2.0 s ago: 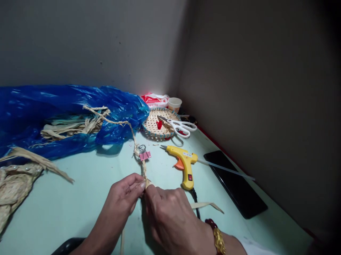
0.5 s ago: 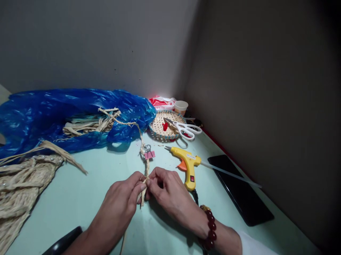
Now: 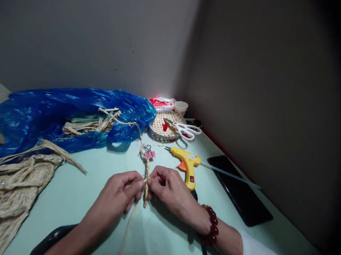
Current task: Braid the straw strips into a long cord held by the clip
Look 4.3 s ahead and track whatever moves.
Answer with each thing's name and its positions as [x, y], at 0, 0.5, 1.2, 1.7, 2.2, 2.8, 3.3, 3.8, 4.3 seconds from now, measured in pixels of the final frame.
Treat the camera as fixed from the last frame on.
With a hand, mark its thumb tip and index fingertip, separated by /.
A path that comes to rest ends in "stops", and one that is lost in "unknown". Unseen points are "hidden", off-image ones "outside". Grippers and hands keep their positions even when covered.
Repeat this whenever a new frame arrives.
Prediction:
left hand: [147, 181]/[146, 195] [153, 184]/[154, 179] [147, 199]/[151, 199] [156, 179]/[153, 187] [156, 184]/[149, 187] [153, 180]/[145, 189] [152, 183]/[148, 192] [152, 188]/[146, 204] [149, 188]/[141, 205]
right hand: [149, 180]/[150, 188] [150, 179]/[150, 188] [149, 182]/[151, 187] [151, 180]/[152, 184] [159, 184]/[161, 194] [150, 199]/[148, 209] [155, 191]/[150, 188] [152, 183]/[149, 194] [153, 184]/[153, 193]

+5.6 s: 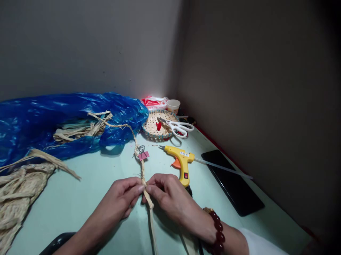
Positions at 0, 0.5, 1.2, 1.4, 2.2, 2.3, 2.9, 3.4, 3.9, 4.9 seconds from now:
left hand: [148, 185]/[144, 198] [146, 188]/[142, 203] [147, 185]/[143, 198] [145, 186]/[141, 198] [142, 190]/[132, 212] [143, 189]/[134, 211] [146, 211]/[150, 206] [148, 185]/[143, 192] [146, 187]/[143, 198] [148, 191]/[143, 200]
right hand: [149, 187]/[147, 198] [151, 189]/[154, 201] [143, 203]/[144, 204] [142, 190]/[144, 196] [146, 189]/[143, 200] [146, 191]/[146, 206] [141, 189]/[146, 203] [143, 189]/[136, 205] [148, 194]/[144, 181] [149, 192]/[152, 201]

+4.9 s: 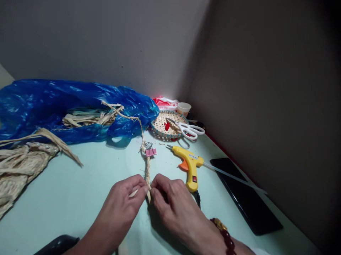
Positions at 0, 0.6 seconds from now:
right hand: [154, 190]/[157, 200] [150, 181]/[144, 169]

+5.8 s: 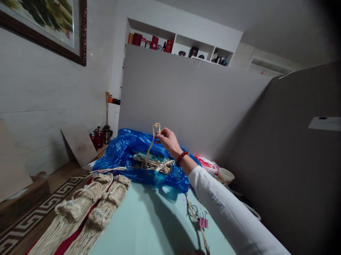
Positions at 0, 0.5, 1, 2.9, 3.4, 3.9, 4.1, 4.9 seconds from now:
braided straw cord: hidden hidden hidden [206, 242] [210, 245] [214, 247] [212, 247] [209, 251]
bunch of straw strips: [155, 132] [168, 148] outside [156, 157] [156, 163] stops
right hand: [158, 136]/[160, 136] [171, 153]/[170, 145] outside [171, 158]/[168, 154] outside outside outside outside

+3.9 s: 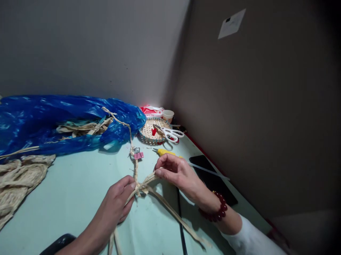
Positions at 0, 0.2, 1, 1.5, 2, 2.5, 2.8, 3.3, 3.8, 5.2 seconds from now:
long flat straw strip: [148, 180] [148, 180] [141, 220] [135, 213] [135, 207] [136, 211] [135, 214] [129, 221] [129, 219] [132, 214]
left hand: [140, 181]/[135, 192] [140, 180]/[135, 190] [137, 183]/[132, 176] [145, 186]/[146, 184] unknown
right hand: [155, 173]/[158, 171] [156, 169]/[162, 166] [147, 186]/[147, 183] [139, 180]/[142, 174] [142, 183]/[146, 169] [144, 183]/[144, 167] [141, 185]/[143, 167] [140, 189]/[144, 170] [142, 191]/[144, 173] [237, 125]/[234, 118]

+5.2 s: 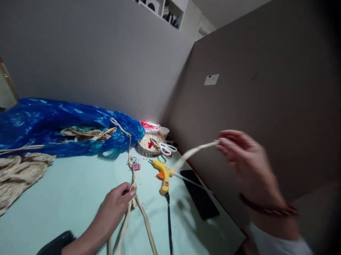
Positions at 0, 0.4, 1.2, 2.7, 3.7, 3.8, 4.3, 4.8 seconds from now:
long flat straw strip: [127, 216] [126, 214] [112, 251] [140, 191] [140, 190] [141, 189] [137, 189] [155, 211]
thin straw sliver: [196, 149] [172, 154] [173, 166] stops
left hand: [137, 189]/[131, 198] [140, 190]/[132, 199] [140, 190]/[135, 195] [141, 188]/[137, 187] stops
right hand: [215, 144]/[213, 139] [176, 159]/[170, 151] [126, 226]/[125, 228] [148, 199]/[148, 202] [145, 196]/[146, 208] [146, 193]/[146, 206] [144, 190]/[138, 182] [142, 183]/[138, 186]

